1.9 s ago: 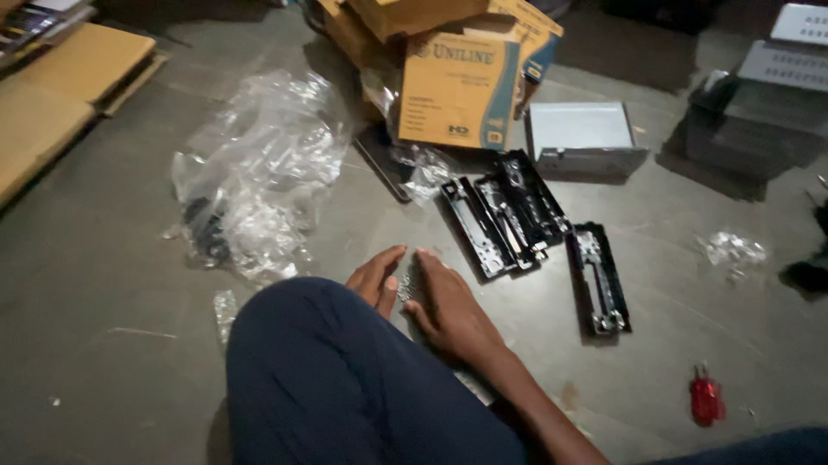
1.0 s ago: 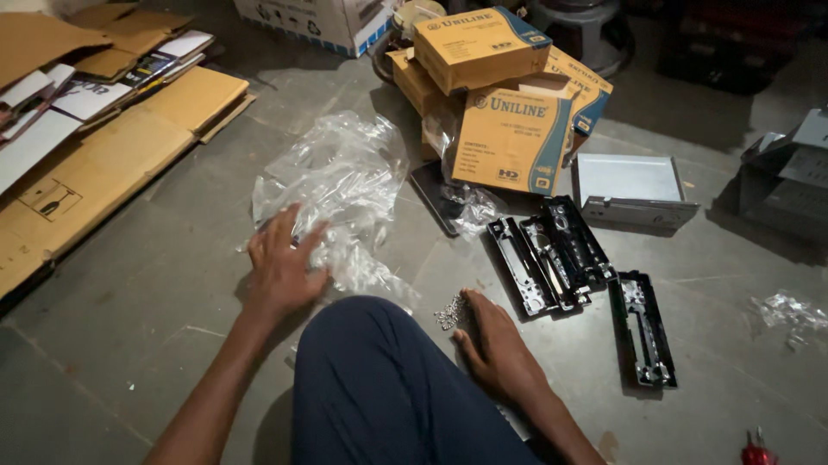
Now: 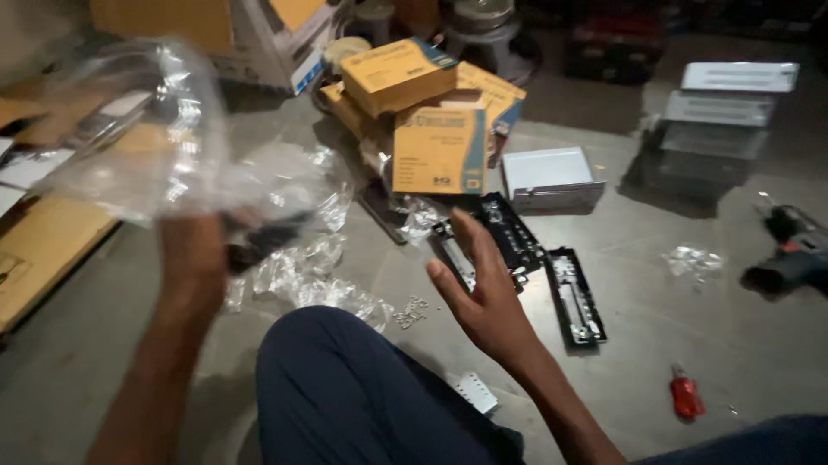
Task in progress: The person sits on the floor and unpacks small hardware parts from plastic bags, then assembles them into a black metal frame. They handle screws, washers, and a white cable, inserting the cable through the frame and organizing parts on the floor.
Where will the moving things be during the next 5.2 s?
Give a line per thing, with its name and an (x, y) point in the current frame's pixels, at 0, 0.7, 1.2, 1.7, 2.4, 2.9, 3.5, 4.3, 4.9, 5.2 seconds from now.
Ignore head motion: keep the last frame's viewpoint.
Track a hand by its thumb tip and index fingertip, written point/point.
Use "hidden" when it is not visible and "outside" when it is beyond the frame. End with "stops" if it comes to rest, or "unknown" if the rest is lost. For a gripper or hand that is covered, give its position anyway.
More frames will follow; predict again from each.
clear plastic bag with black parts: (194, 174) (570, 291) (566, 329) (583, 331) (615, 319) (464, 280) (520, 327) (516, 328) (513, 318) (533, 324)
left hand: (191, 179)/(202, 174) (565, 365)/(519, 320) (561, 390)/(532, 373) (538, 392)/(536, 381) (538, 371)/(536, 340) (480, 292)/(471, 295) (534, 328)/(521, 334) (530, 348)/(515, 346) (525, 341)/(517, 336) (516, 353)/(533, 336)
right hand: (427, 269)/(455, 211) (599, 275)/(582, 256) (680, 272)/(663, 272) (750, 277)/(725, 259) (779, 298)/(755, 270) (459, 375)/(454, 380) (578, 334)/(575, 323) (562, 321)/(561, 320) (539, 342)/(560, 309) (534, 341)/(573, 301)

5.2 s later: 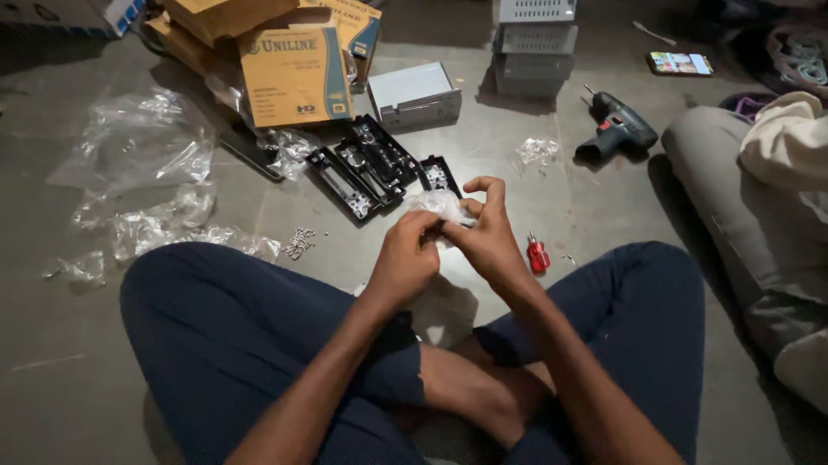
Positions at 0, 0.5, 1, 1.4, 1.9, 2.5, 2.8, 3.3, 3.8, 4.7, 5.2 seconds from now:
clear plastic bag with black parts: (437, 211) (439, 218) (428, 223) (431, 225) (420, 252) (409, 288) (415, 294) (399, 301) (421, 258) (203, 205) (196, 202)
left hand: (427, 238)/(439, 221) (433, 218)/(437, 210) (415, 217)/(417, 212) (396, 192)/(395, 189) (402, 189)/(397, 196) (371, 173)/(370, 203) (369, 174)/(371, 202) (363, 171)/(366, 202) (387, 169)/(380, 207) (174, 152)/(167, 174) (204, 269)/(195, 267)
right hand: (440, 225)/(468, 187) (445, 221)/(440, 180) (426, 234)/(426, 207) (415, 229)/(427, 216) (434, 237)/(427, 223) (401, 258)/(431, 280) (404, 261)/(420, 283) (396, 261)/(416, 296) (421, 250)/(431, 252) (424, 252)/(430, 231) (420, 261)/(426, 247)

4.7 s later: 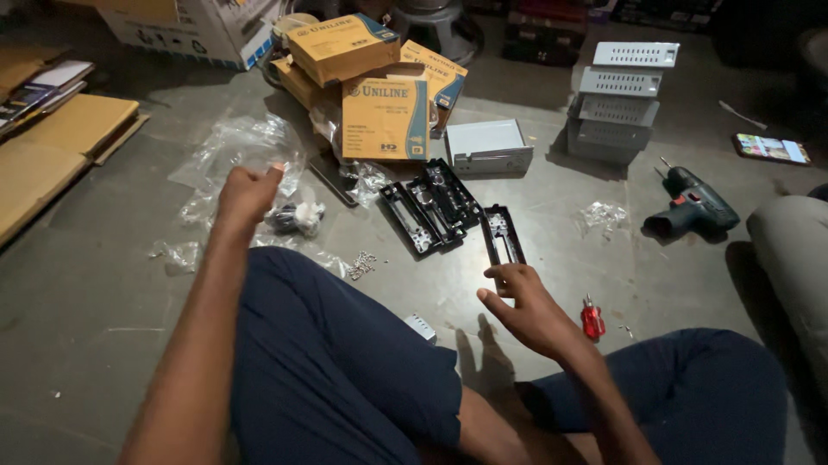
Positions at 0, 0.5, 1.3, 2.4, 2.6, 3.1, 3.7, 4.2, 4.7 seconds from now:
bunch of empty clear plastic wrappers: (256, 235) (256, 235) (205, 240) (443, 275) (443, 273) (450, 265) (521, 290) (515, 273) (478, 249)
crinkled clear plastic packet: (366, 181) (366, 181) (366, 181) (366, 181) (366, 181) (366, 181) (369, 181) (406, 197) (470, 256)
small clear plastic pouch: (179, 254) (179, 254) (144, 263) (213, 243) stops
left hand: (281, 168)/(270, 186) (279, 272)/(271, 268) (239, 249)/(198, 230) (455, 271)/(446, 245) (453, 271)/(438, 245) (446, 276)/(450, 244) (358, 191)/(363, 160) (403, 203)/(401, 196) (459, 209)/(449, 203)
right hand: (481, 292)/(489, 273) (476, 300)/(483, 287) (475, 304)/(480, 297) (461, 259)/(430, 262) (452, 270)/(429, 267) (457, 266)/(423, 258) (520, 252)/(512, 247) (529, 236)/(513, 251) (481, 227)/(473, 239)

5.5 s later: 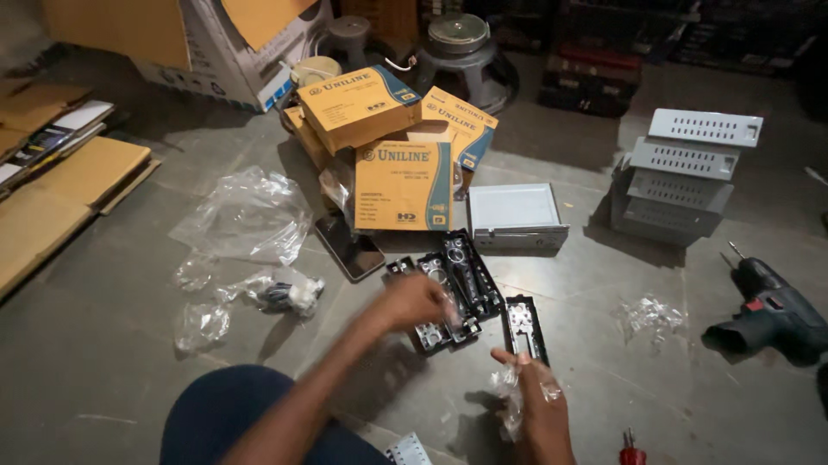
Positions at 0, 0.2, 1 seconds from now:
left hand: (454, 318)/(446, 311) (499, 374)/(498, 361) (197, 332)/(172, 323)

